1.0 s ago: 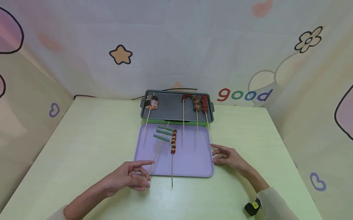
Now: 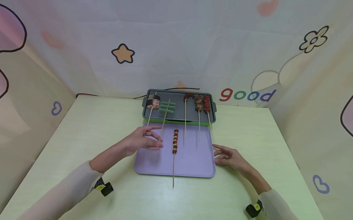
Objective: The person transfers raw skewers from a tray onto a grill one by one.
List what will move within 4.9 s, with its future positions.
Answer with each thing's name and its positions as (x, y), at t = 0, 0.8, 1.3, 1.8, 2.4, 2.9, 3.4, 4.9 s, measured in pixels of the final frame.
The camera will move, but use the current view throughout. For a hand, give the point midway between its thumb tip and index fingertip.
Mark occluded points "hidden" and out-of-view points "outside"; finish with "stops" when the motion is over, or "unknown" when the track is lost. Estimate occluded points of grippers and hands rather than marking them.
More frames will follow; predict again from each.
red and yellow striped skewer: (175, 148) (175, 148) (175, 148) (175, 148) (175, 148) (175, 148) (174, 148) (175, 139)
left hand: (164, 133) (168, 123) (169, 123) (166, 127) (165, 155) (175, 171) (174, 166) (170, 162)

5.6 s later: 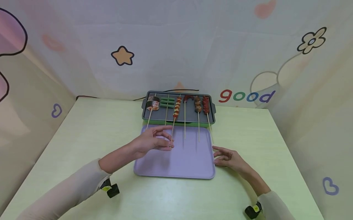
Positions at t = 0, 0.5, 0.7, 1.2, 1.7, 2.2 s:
red and yellow striped skewer: (175, 114) (178, 109) (179, 108) (179, 111) stops
left hand: (174, 133) (179, 123) (180, 122) (181, 124) (180, 126) (174, 126)

